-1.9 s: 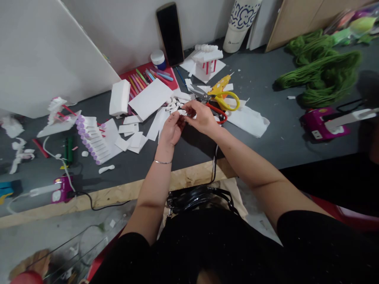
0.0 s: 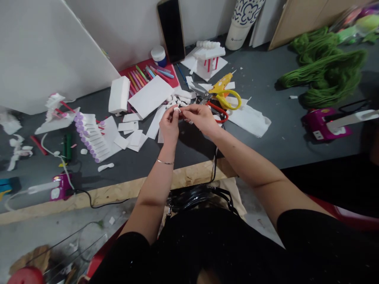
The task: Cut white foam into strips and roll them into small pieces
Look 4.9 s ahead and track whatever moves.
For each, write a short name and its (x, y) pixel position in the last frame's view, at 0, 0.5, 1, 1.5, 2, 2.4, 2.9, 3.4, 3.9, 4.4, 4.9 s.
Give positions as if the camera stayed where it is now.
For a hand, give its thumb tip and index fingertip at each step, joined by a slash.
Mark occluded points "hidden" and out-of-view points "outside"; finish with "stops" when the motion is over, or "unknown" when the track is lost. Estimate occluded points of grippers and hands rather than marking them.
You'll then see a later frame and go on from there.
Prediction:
small white foam strip: (177, 110) (182, 111) (183, 110) (182, 112) (183, 109) (184, 110) (185, 111) (187, 111) (186, 108) (184, 111) (185, 111)
left hand: (178, 110)/(178, 106) (183, 112)/(183, 107) (183, 113)/(181, 112) (181, 112)/(178, 116) (185, 113)/(182, 107) (185, 112)/(185, 113) (185, 110)/(183, 113) (188, 113)/(188, 113) (185, 113)/(185, 113) stops
right hand: (181, 113)/(178, 114) (182, 113)/(185, 114) (181, 112)/(181, 109) (178, 115)/(179, 112) (180, 108)/(183, 109) (180, 110)/(185, 111) (182, 113)/(185, 112) (184, 112)/(190, 112) (183, 110)/(188, 111) (182, 114)/(184, 112) (183, 115)/(184, 112)

